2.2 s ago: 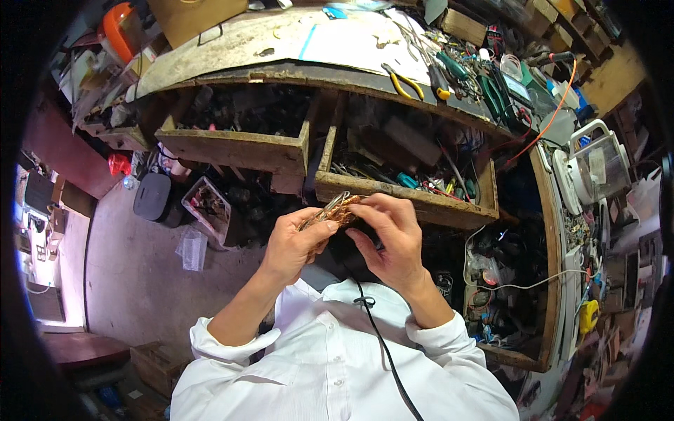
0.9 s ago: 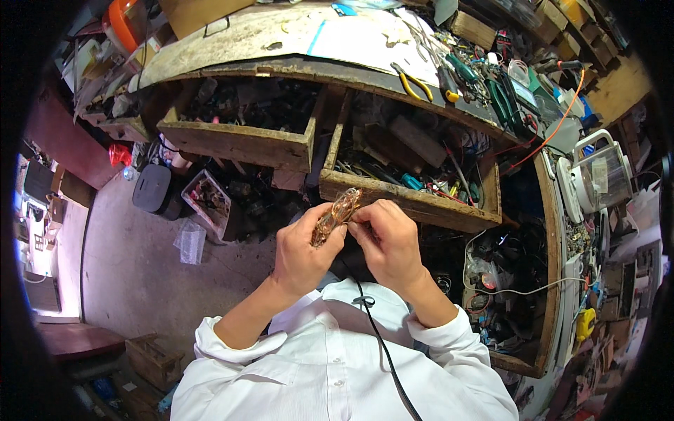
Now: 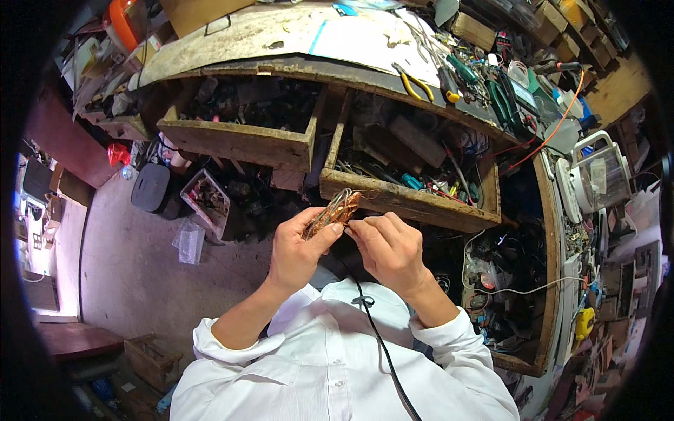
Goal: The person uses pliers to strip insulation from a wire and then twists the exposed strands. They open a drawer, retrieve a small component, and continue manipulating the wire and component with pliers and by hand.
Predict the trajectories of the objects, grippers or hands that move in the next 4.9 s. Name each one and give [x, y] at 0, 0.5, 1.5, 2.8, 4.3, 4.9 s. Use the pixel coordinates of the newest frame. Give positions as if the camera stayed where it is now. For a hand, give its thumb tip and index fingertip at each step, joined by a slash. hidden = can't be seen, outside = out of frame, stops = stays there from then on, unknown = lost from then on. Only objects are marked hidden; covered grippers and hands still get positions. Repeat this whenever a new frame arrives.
copper wire bundle: [334, 214] [332, 214] [338, 220] [296, 184] [340, 224] [338, 233]
left hand: [338, 226]/[338, 217] [336, 225]/[339, 218] [339, 233]/[337, 220] [302, 190]/[307, 186] [335, 233]/[333, 220] [328, 229]/[338, 238]
right hand: [354, 232]/[356, 223] [345, 243]/[360, 214] [348, 240]/[352, 231] [327, 248]/[328, 252] [352, 239]/[351, 233] [346, 258]/[342, 233]

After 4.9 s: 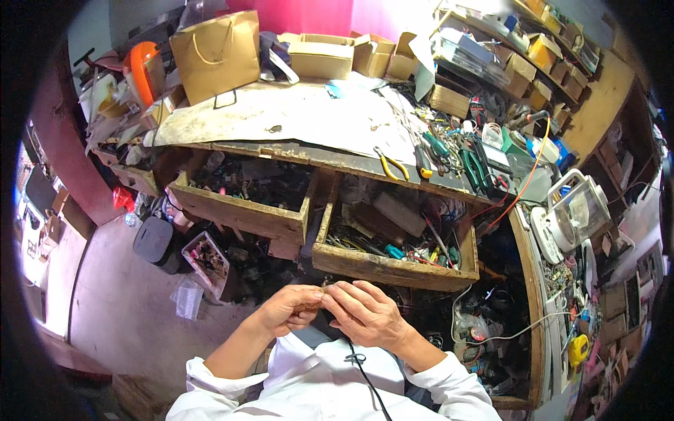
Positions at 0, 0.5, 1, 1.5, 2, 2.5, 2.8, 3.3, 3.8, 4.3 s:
copper wire bundle: [323, 294] [317, 304] [312, 312] [338, 310] [417, 287] [558, 229] [563, 244] [556, 249] hidden hidden
left hand: [319, 293]/[328, 301] [330, 313]/[335, 322] [338, 315]/[341, 315] [344, 330]/[350, 302] [350, 331]/[352, 272] [332, 333]/[339, 318] [318, 333]/[325, 319] [282, 284]/[283, 274] [220, 219]/[221, 213] [205, 182]/[201, 184]
right hand: [334, 317]/[329, 295] [327, 327]/[331, 302] [334, 330]/[334, 307] [353, 322]/[362, 308] [412, 295]/[423, 284] [559, 232]/[569, 233] [561, 251]/[571, 238] [367, 243]/[360, 226] [272, 225]/[285, 215] [272, 229]/[285, 220]

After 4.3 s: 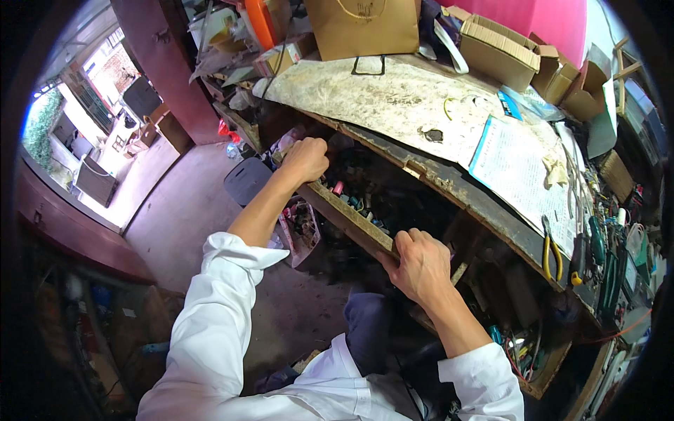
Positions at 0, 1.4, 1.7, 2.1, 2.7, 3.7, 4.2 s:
left hand: [320, 158]/[315, 157] [356, 201]/[330, 188] [344, 196]/[335, 187] [348, 199]/[338, 191] [352, 195]/[349, 190] [340, 184]/[337, 178] [340, 176]/[337, 173]

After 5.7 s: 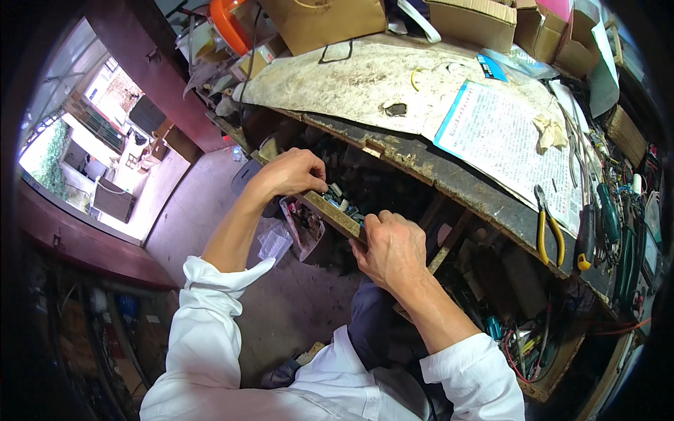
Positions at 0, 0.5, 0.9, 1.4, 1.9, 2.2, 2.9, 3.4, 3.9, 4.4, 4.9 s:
wooden drawer of small electronic parts: [345, 199] [342, 196] [343, 200] [341, 200] [340, 200] [340, 200] [332, 195] stops
small dark coil component: hidden hidden hidden hidden hidden hidden hidden hidden hidden [306, 152] [308, 174]
left hand: [321, 189]/[317, 183] [309, 178]/[310, 169] [308, 177]/[317, 165] [313, 170]/[315, 167] [315, 166]/[315, 170] [319, 164]/[312, 173] [285, 142]/[284, 140] [291, 152]/[292, 151] [290, 155]/[285, 148] [301, 156]/[306, 145] [298, 172]/[306, 164]

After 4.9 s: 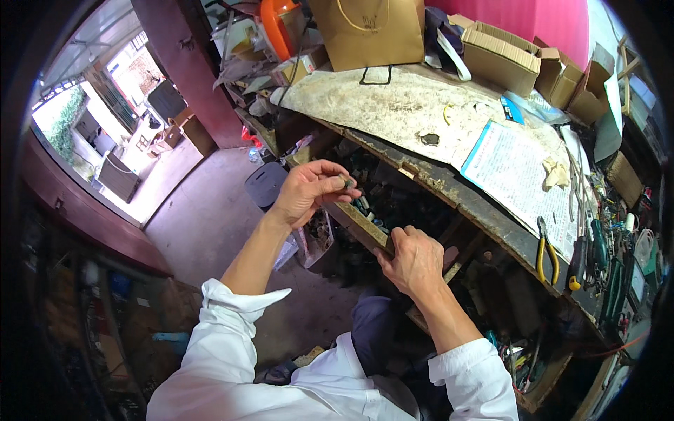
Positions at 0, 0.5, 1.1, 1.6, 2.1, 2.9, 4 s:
yellow-handled pliers: [546, 250] [546, 250] [551, 247] [548, 263] [340, 351] [351, 354] [337, 364]
small dark coil component: [348, 183] [333, 284] [307, 296] [301, 299] [328, 320] [335, 338] [322, 346]
left hand: [339, 180]/[346, 174] [324, 282]/[327, 275] [302, 305]/[304, 287] [306, 312]/[303, 295] [329, 327]/[329, 314] [331, 343]/[338, 343] [313, 325]/[311, 345]
right hand: [381, 252]/[398, 247] [381, 247]/[400, 240] [543, 238]/[556, 243] [548, 257]/[544, 275] [343, 366]/[355, 365] [356, 360]/[359, 370] [320, 369]/[332, 375]

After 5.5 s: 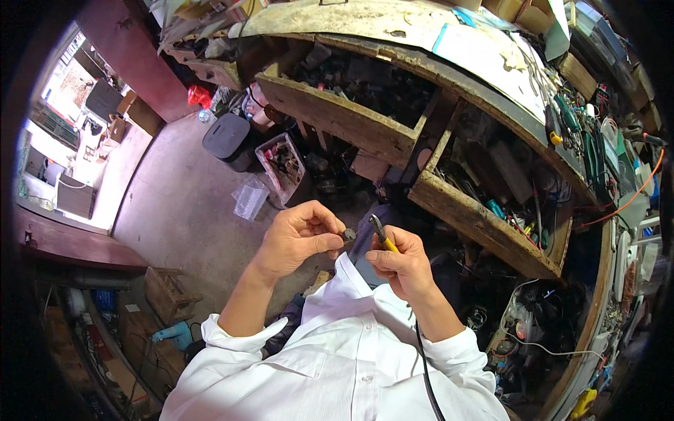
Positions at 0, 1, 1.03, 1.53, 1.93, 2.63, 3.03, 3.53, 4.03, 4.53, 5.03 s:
yellow-handled pliers: [384, 238] [393, 240] [393, 240] [403, 226] [393, 228] [378, 235] [376, 230] [374, 227] [365, 228] [344, 242] [348, 241]
small dark coil component: [349, 235] [340, 218] [340, 219] [347, 234] [349, 266] [330, 267] [313, 232] [317, 250] [305, 245] hidden hidden
short thin copper wire: hidden [361, 222] [361, 223] [380, 211] [372, 217] [355, 230] [337, 218] [345, 239] [329, 221] [326, 223] [331, 227]
left hand: [341, 242]/[341, 230] [340, 227]/[336, 213] [340, 228]/[335, 214] [340, 241]/[338, 231] [338, 271]/[342, 259] [320, 277]/[349, 220] [335, 229]/[336, 229] [336, 247]/[333, 245] [319, 231]/[315, 233] [321, 237]/[317, 236] [327, 243]/[324, 243]
right hand: [367, 256]/[383, 252] [373, 256]/[393, 256] [373, 256]/[394, 257] [385, 244]/[406, 244] [378, 242]/[401, 243] [365, 251]/[381, 251] [357, 242]/[378, 247] [348, 241]/[358, 237] [348, 238]/[364, 244] [339, 260]/[342, 259] [343, 255]/[352, 259]

